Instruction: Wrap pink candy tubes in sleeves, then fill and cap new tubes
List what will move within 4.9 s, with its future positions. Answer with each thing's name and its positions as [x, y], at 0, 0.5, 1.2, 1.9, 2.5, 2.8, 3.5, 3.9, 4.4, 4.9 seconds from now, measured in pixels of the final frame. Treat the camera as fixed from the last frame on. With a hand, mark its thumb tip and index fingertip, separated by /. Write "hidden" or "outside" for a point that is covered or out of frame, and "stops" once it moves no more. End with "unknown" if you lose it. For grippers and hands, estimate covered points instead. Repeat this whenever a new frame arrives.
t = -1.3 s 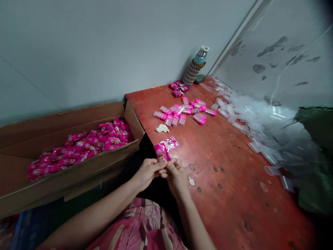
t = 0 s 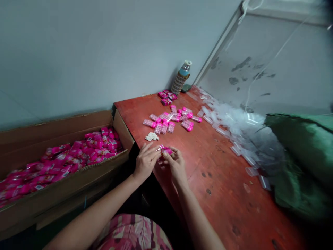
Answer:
pink printed sleeve: [165, 151] [160, 153] [148, 144] [157, 148] [161, 147] [164, 152] hidden hidden hidden hidden
pink-capped candy tube: hidden hidden [184, 138] [164, 161] [164, 158] [164, 156] hidden hidden hidden hidden
pink printed sleeve: hidden hidden [160, 152] [160, 152] [160, 152] [160, 152] [160, 152] [161, 152] [168, 152] [163, 154]
left hand: [160, 155]/[163, 151] [159, 156]/[159, 160] [148, 144]/[148, 145] [159, 148]/[159, 153] [164, 154]/[163, 161] [164, 157]/[164, 164] [157, 156]/[157, 146] [160, 155]/[162, 151] [164, 155]/[167, 150] [160, 150]/[161, 154]
right hand: [166, 152]/[170, 148] [166, 139]/[167, 140] [185, 141]/[185, 141] [162, 164]/[162, 167] [161, 165]/[161, 169] [164, 167]/[161, 165] [171, 164]/[169, 167] [168, 163]/[167, 163] [170, 154]/[172, 151] [169, 150]/[173, 147]

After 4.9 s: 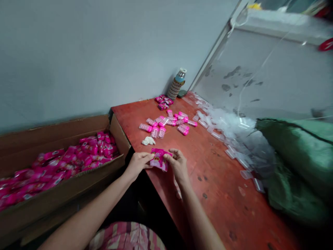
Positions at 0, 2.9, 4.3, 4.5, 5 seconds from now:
pink printed sleeve: [159, 158] [167, 183] [159, 178] [159, 174] [162, 168]
pink-capped candy tube: hidden hidden [190, 175] [188, 173] [171, 184]
left hand: [156, 155]/[157, 158] [165, 180]/[165, 185] [160, 173]/[158, 176] [158, 170]/[157, 170] [161, 167]/[159, 167]

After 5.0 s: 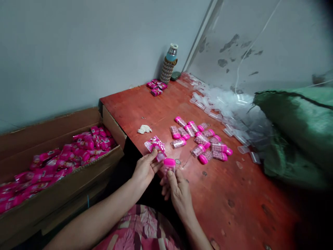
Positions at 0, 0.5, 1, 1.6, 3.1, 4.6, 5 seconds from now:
pink printed sleeve: [159, 152] [164, 152] [168, 153] [138, 143] hidden hidden hidden
pink-capped candy tube: [170, 166] [166, 163] [168, 157] [138, 143] hidden hidden hidden
pink-capped candy tube: [178, 143] [178, 143] [178, 143] [178, 143] [178, 143] [162, 160] [165, 158]
left hand: [157, 151]/[156, 152] [164, 154]/[163, 155] [170, 159]/[166, 168] [139, 149]/[147, 150] [160, 152]/[159, 142] [155, 144]/[154, 147] [161, 147]/[159, 149]
right hand: [169, 171]/[165, 177] [166, 168]/[163, 173] [169, 166]/[164, 170] [169, 167]/[169, 165] [167, 149]/[170, 145] [160, 165]/[162, 161] [163, 162]/[162, 164]

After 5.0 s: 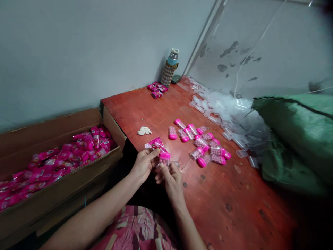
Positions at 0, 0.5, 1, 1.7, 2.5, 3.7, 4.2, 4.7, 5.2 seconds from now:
pink printed sleeve: hidden hidden hidden hidden [160, 160] [166, 159] [165, 157] [153, 155] [157, 153]
pink-capped candy tube: [204, 160] [204, 160] [204, 160] [204, 160] [204, 160] [207, 161] [202, 156] [176, 152] [162, 169]
left hand: [160, 149]/[159, 151] [162, 149]/[161, 154] [166, 157]/[164, 163] [166, 154]/[166, 160] [149, 154]/[148, 143] [168, 159]/[164, 159] [168, 156]/[164, 157] [155, 153]/[154, 156] [158, 149]/[156, 152]
right hand: [162, 164]/[161, 166] [161, 162]/[160, 164] [162, 165]/[161, 168] [166, 164]/[166, 159] [184, 160]/[182, 166] [210, 161]/[203, 154] [192, 158]/[192, 156] [173, 153]/[176, 157] [160, 172]/[159, 173]

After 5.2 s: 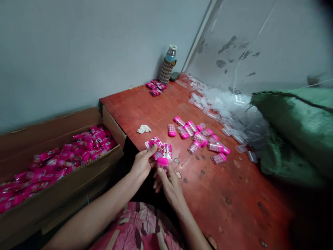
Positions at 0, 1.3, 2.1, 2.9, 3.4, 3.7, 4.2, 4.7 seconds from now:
pink printed sleeve: [167, 151] [167, 151] [166, 151] [169, 156] [164, 155] [161, 148] [158, 147] [158, 147]
pink-capped candy tube: [194, 147] [194, 147] [194, 147] [194, 147] [196, 146] [198, 152] [178, 158] [173, 160]
left hand: [157, 147]/[156, 149] [164, 154]/[163, 160] [167, 157]/[167, 148] [171, 156]/[171, 159] [167, 153]/[163, 157] [160, 145]/[160, 146] [156, 144]/[156, 144] [156, 145]/[156, 145]
right hand: [160, 168]/[159, 170] [166, 166]/[164, 162] [175, 162]/[173, 163] [175, 153]/[178, 149] [193, 146]/[201, 149] [197, 153]/[201, 154] [183, 160]/[184, 157] [175, 163]/[175, 164]

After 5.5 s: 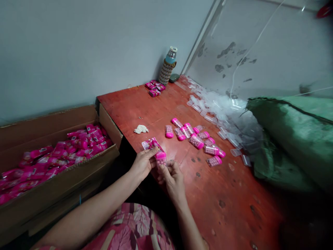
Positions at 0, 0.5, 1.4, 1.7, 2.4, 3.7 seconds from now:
pink printed sleeve: [147, 144] [147, 144] [147, 144] [152, 144] [159, 151] [163, 152]
left hand: [158, 149]/[158, 150] [164, 154]/[162, 160] [133, 143]/[138, 136] [149, 147]/[151, 143] [156, 149]/[156, 138] [162, 156]/[163, 147]

